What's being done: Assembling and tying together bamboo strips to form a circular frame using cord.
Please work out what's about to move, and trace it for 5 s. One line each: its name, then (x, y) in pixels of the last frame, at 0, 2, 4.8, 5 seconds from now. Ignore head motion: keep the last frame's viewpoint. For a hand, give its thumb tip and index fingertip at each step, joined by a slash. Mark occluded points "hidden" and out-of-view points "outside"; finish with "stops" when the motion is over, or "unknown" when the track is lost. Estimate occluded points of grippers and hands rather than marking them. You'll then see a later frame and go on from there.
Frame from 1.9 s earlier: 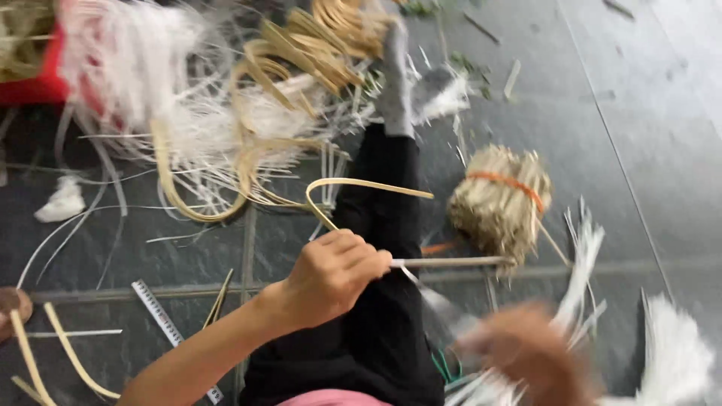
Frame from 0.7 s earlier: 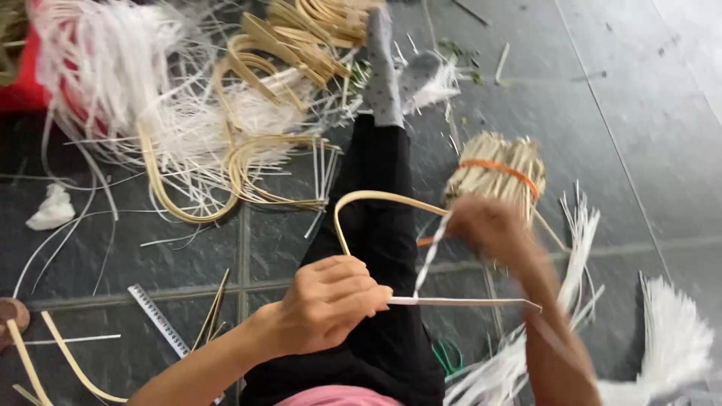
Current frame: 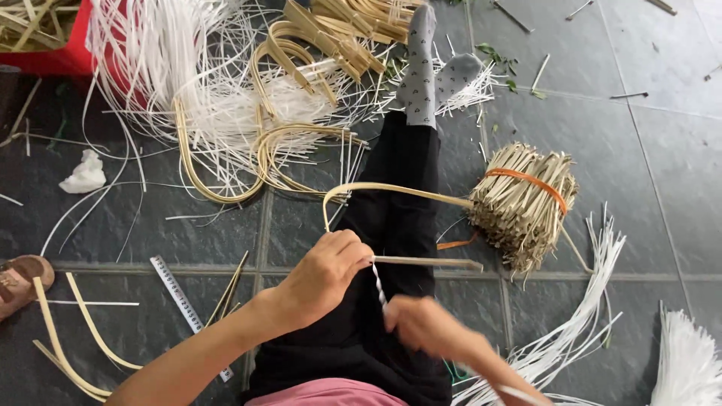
curved bamboo frame with crosspiece: (334, 192) (247, 178) (348, 200) (342, 200)
white binding cord: (382, 297) (261, 340) (346, 331) (349, 332)
left hand: (368, 263)/(369, 261) (124, 213)/(146, 227) (351, 253)/(356, 243) (353, 251)/(359, 243)

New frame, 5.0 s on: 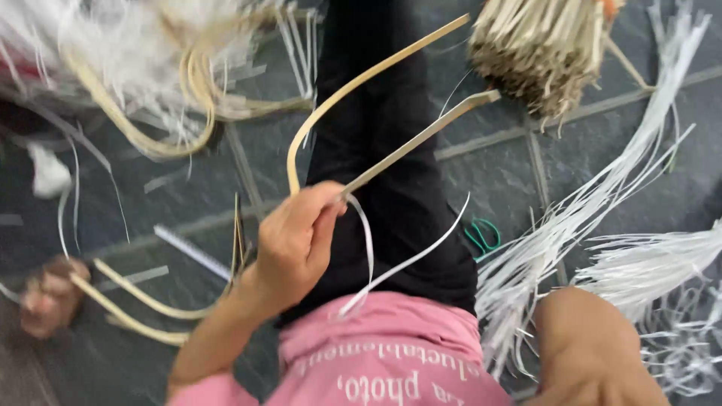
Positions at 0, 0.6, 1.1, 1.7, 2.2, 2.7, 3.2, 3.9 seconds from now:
curved bamboo frame with crosspiece: (296, 144) (270, 147) (214, 99) (275, 125) (232, 114) (260, 131) (249, 143) (295, 137)
white binding cord: (352, 304) (403, 299) (394, 200) (417, 172) (410, 165) (418, 154) (419, 155) (382, 176)
left hand: (334, 204)/(338, 194) (345, 198)/(345, 183) (372, 239)/(345, 241) (390, 254)/(366, 259) (388, 251)/(364, 255) (393, 261)/(377, 252) (391, 252)/(374, 243) (276, 152)/(275, 140)
right hand: (547, 375)/(515, 283) (386, 188)/(373, 179) (423, 185)/(415, 171) (450, 116)/(448, 118) (468, 145)/(465, 188) (440, 110)/(436, 133) (444, 116)/(436, 127) (438, 210)/(432, 214)

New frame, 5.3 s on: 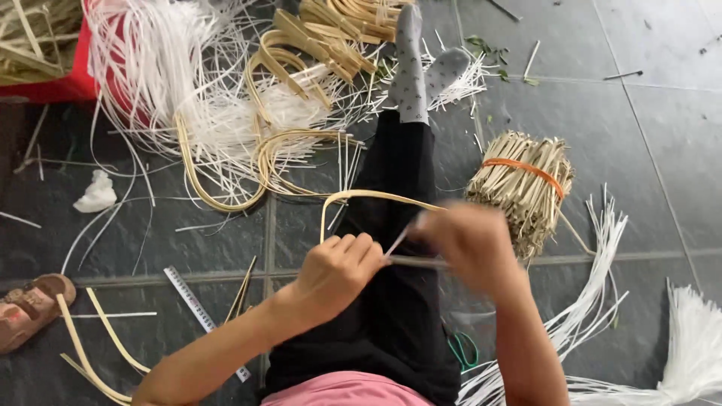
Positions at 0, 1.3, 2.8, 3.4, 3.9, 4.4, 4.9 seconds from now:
curved bamboo frame with crosspiece: (333, 198) (339, 220) (324, 222) (317, 227) (317, 238) (315, 237) (306, 237)
white binding cord: (399, 239) (385, 285) (451, 246) (391, 281) (396, 270) (398, 276) (400, 281)
left hand: (383, 261)/(370, 258) (368, 264)/(382, 252) (370, 256)/(374, 247) (366, 264)/(372, 262) (369, 267)/(371, 258) (365, 276)/(369, 270) (362, 279)/(367, 273)
right hand: (426, 225)/(425, 233) (395, 319)/(386, 321) (397, 266)/(397, 276) (397, 288)/(404, 307) (402, 277)/(393, 277) unknown

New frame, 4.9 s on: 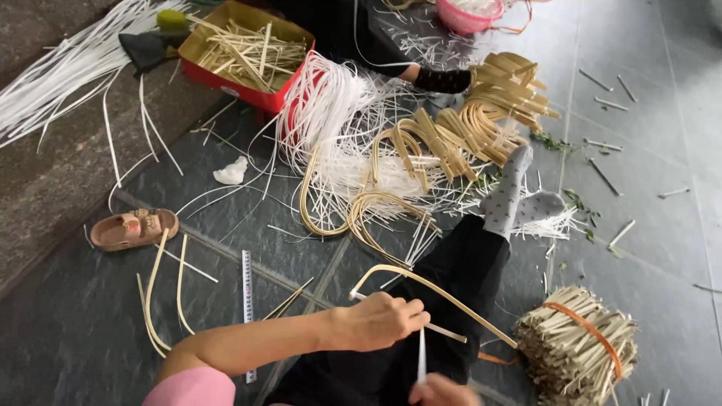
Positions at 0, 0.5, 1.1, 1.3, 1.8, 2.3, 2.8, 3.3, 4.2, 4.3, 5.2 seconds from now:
curved bamboo frame with crosspiece: (378, 267) (378, 266) (369, 268) (372, 271) (380, 263) (393, 264) (371, 275) (369, 264) (382, 251) (387, 245) (388, 255)
white binding cord: (422, 355) (422, 348) (446, 328) (442, 391) (409, 344) (422, 340) (418, 338) (408, 344) (427, 348) (428, 331) (404, 356)
left hand: (409, 330)/(416, 326) (404, 327)/(411, 323) (419, 339)/(414, 334) (422, 325)/(416, 322) (413, 325)/(414, 321) (421, 331)/(422, 325) (414, 328)/(420, 319) (409, 327)/(411, 324) (422, 335)/(411, 330) (421, 339)/(409, 333) (410, 328)/(424, 317)
right hand: (437, 371)/(431, 377) (429, 371)/(425, 379) (463, 329)/(451, 334) (435, 337)/(428, 347) (416, 347)/(412, 359) (430, 337)/(424, 351) (421, 353)/(409, 352) (415, 358)/(408, 368) (428, 332)/(424, 337) (443, 325)/(434, 334) (406, 374)/(401, 387)

